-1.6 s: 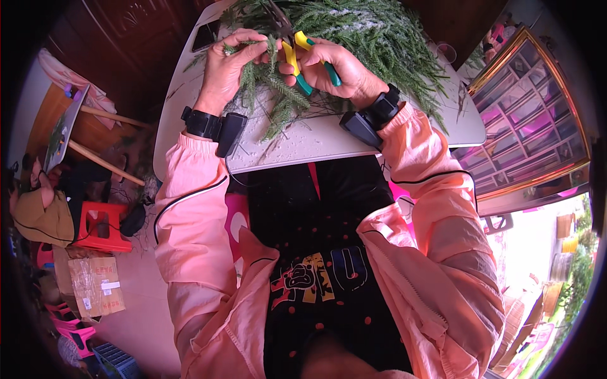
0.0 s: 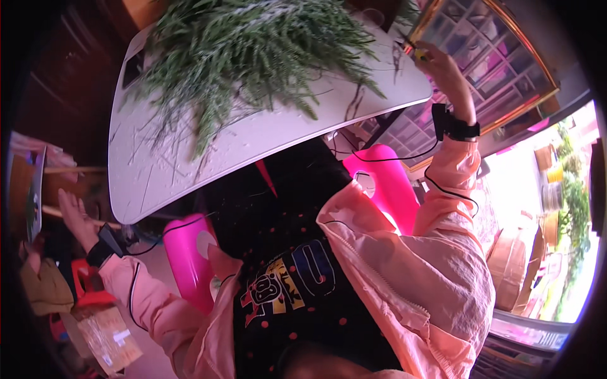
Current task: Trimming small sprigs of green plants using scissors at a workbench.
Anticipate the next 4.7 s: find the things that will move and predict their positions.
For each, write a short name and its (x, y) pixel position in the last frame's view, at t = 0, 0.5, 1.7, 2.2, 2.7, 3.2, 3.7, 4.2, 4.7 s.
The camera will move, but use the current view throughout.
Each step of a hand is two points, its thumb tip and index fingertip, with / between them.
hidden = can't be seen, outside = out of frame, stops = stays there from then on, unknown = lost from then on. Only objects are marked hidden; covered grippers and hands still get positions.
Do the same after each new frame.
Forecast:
yellow and green handled scissors: (415, 51) (413, 66) hidden hidden hidden hidden hidden (414, 69) (414, 69)
green fir sprig: hidden hidden hidden hidden outside outside outside outside (168, 43)
left hand: (75, 186)/(84, 175) (131, 44)/(151, 39) (147, 42)/(179, 34) (150, 37)/(183, 31) (153, 40)/(184, 35) (153, 36)/(186, 33) (165, 37)/(192, 36) (218, 51)/(236, 51) (166, 32)/(168, 32)
right hand: (424, 63)/(421, 48) (410, 62)/(414, 52) (350, 13)/(350, 12) (370, 12)/(377, 14) outside outside outside outside (200, 37)/(174, 28)

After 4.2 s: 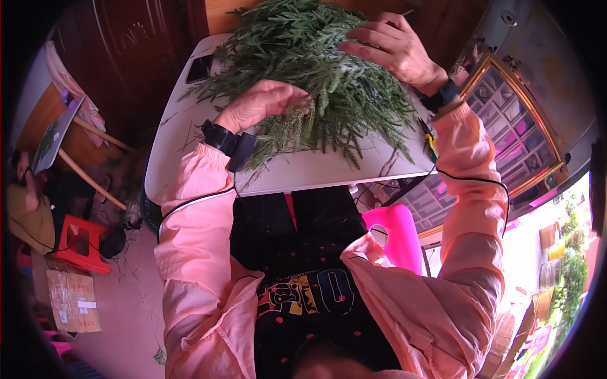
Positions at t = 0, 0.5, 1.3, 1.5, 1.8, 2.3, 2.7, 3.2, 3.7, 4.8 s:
green fir sprig: (327, 52) (250, 64) (261, 64) (263, 64) (263, 60) (252, 61) (254, 72) (271, 81) (281, 86) (275, 88)
left hand: (292, 89)/(304, 94) (247, 54)/(248, 55) (263, 60)/(263, 47) (264, 60)/(262, 46) (267, 62)/(264, 47) (222, 49)/(229, 50) (235, 53)/(239, 46) (265, 71)/(268, 63) (277, 84)/(278, 79) (270, 79)/(271, 76)
right hand: (371, 49)/(348, 42) (281, 72)/(266, 55) (282, 89)/(276, 82) (283, 87)/(276, 81) (282, 85)/(277, 79) (283, 87)/(277, 85) (276, 97)/(272, 90) (282, 79)/(282, 74) (285, 76)/(288, 72) (282, 81)/(273, 71)

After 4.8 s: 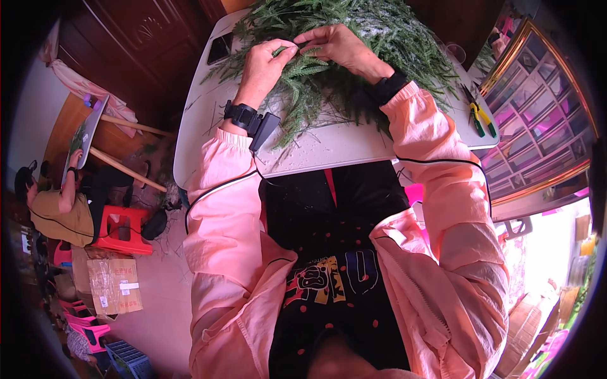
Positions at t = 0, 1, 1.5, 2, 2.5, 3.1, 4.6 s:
green fir sprig: (298, 59) (306, 64) (313, 70) (318, 69) (300, 74) (294, 53) (294, 57)
left hand: (291, 50)/(292, 46) (291, 59)/(302, 49) (297, 65)/(307, 58) (304, 58)/(306, 54) (290, 57)/(295, 60) (286, 45)/(293, 52) (286, 45)/(282, 46)
right hand: (304, 50)/(293, 42) (313, 51)/(307, 52) (316, 58)/(312, 62) (318, 56)/(315, 60) (308, 67)/(305, 62) (308, 48)/(298, 37) (306, 46)/(294, 37)

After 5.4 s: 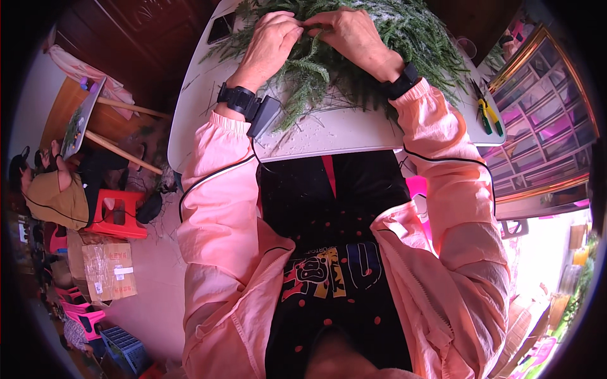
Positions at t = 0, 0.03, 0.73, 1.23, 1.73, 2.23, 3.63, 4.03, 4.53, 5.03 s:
yellow and green handled scissors: (484, 106) (484, 106) (484, 106) (484, 106) (484, 106) (484, 106) (479, 103) (495, 100) (390, 52) (378, 44)
green fir sprig: (306, 43) (306, 43) (313, 44) (309, 39) (304, 26) (293, 26) (307, 33) (320, 24) (331, 22) (333, 33)
left hand: (298, 30)/(298, 28) (297, 29)/(297, 27) (307, 32)/(307, 28) (296, 22)/(298, 17) (289, 14)/(291, 6) (292, 18)/(296, 8) (285, 26)/(293, 9) (299, 34)/(302, 13) (318, 37)/(321, 17) (320, 39)/(328, 23)
right hand: (320, 36)/(312, 26) (320, 36)/(312, 26) (322, 37)/(312, 32) (317, 24)/(303, 28) (324, 20)/(319, 15) (308, 11)/outside (483, 107)/(484, 102) (494, 107)/(489, 98) (397, 75)/(385, 54) (385, 68)/(371, 47)

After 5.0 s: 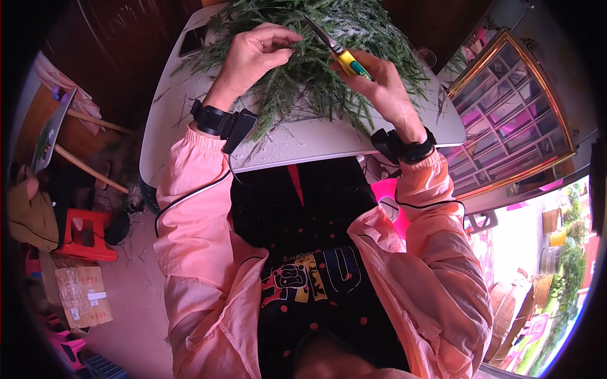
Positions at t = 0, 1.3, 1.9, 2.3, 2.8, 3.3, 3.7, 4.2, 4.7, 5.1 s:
yellow and green handled scissors: (343, 57) (344, 81) (343, 79) (344, 81) (336, 84) (328, 80) (320, 75) (330, 63) (332, 49) (350, 55)
green fir sprig: (302, 47) (305, 57) (304, 52) (305, 50) (307, 65) (306, 70) (302, 68) (300, 60) (295, 58) (295, 61)
left hand: (289, 53)/(298, 38) (289, 59)/(301, 48) (296, 55)/(301, 37) (302, 55)/(307, 38) (301, 64)/(301, 54) (303, 73)/(302, 62) (297, 68)/(294, 58) (295, 61)/(293, 54) (286, 46)/(301, 33) (289, 56)/(301, 42)
right hand: (349, 79)/(336, 60) (352, 99)/(339, 90) (351, 95)/(333, 84) (353, 98)/(332, 87) (345, 101)/(326, 90) (334, 99)/(322, 96) (323, 95)/(317, 96) (331, 85)/(319, 80) (337, 65)/(316, 53) (357, 69)/(333, 57)

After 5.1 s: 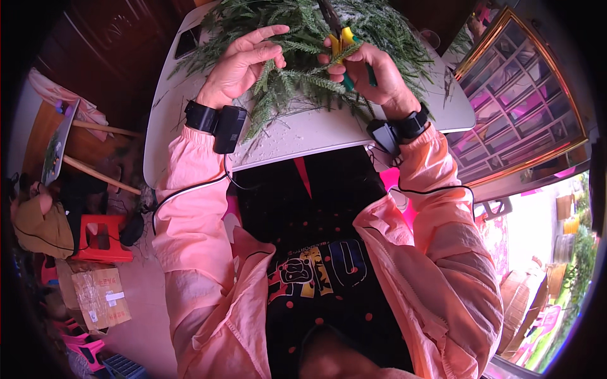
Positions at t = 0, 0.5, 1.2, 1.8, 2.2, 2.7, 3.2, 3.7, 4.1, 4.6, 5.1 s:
yellow and green handled scissors: (341, 40) (413, 51) (445, 83) stops
green fir sprig: (285, 52) (181, 55) hidden hidden hidden hidden hidden hidden hidden hidden hidden
green fir sprig: hidden hidden hidden hidden hidden hidden outside outside (226, 13) (221, 25) (220, 33)
left hand: (277, 48)/(290, 32) (152, 47)/(159, 32) (131, 149)/(134, 145) (148, 104)/(149, 94) (244, 29)/(252, 21) (280, 56)/(231, 32) (230, 43)/(236, 31) (243, 41)/(250, 44) (225, 14)/(234, 20) (227, 28)/(233, 26) (239, 37)/(236, 48)
right hand: (350, 54)/(324, 44) (421, 63)/(417, 42) (451, 71)/(452, 62) (362, 43)/(357, 39) (330, 38)/(328, 35) (317, 45)/(322, 38) outside outside (258, 30)/(248, 25) (256, 49)/(259, 52) (267, 52)/(269, 53)

